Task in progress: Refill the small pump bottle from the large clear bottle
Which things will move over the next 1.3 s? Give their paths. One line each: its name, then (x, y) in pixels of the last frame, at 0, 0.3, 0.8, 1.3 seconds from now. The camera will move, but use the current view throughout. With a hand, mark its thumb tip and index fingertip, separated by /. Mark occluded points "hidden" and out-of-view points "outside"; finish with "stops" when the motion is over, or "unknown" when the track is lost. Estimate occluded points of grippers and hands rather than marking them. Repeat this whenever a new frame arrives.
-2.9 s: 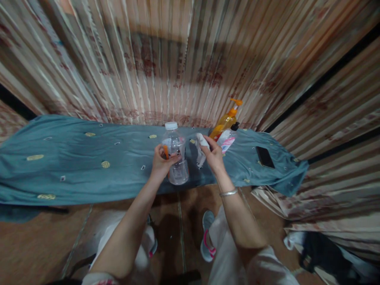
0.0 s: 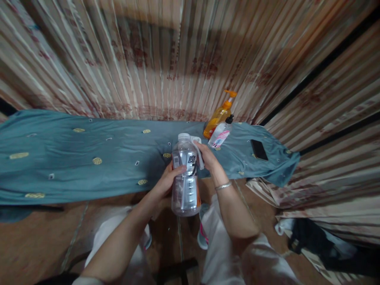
large clear plastic bottle: (186, 177) (165, 157) (131, 139) (130, 137)
left hand: (189, 167)/(186, 161) (169, 152)/(161, 148) (145, 144)/(121, 131) (146, 144)/(127, 136)
right hand: (192, 139)/(190, 149) (191, 144)/(192, 148) (192, 155)/(188, 151) (192, 152)/(188, 149)

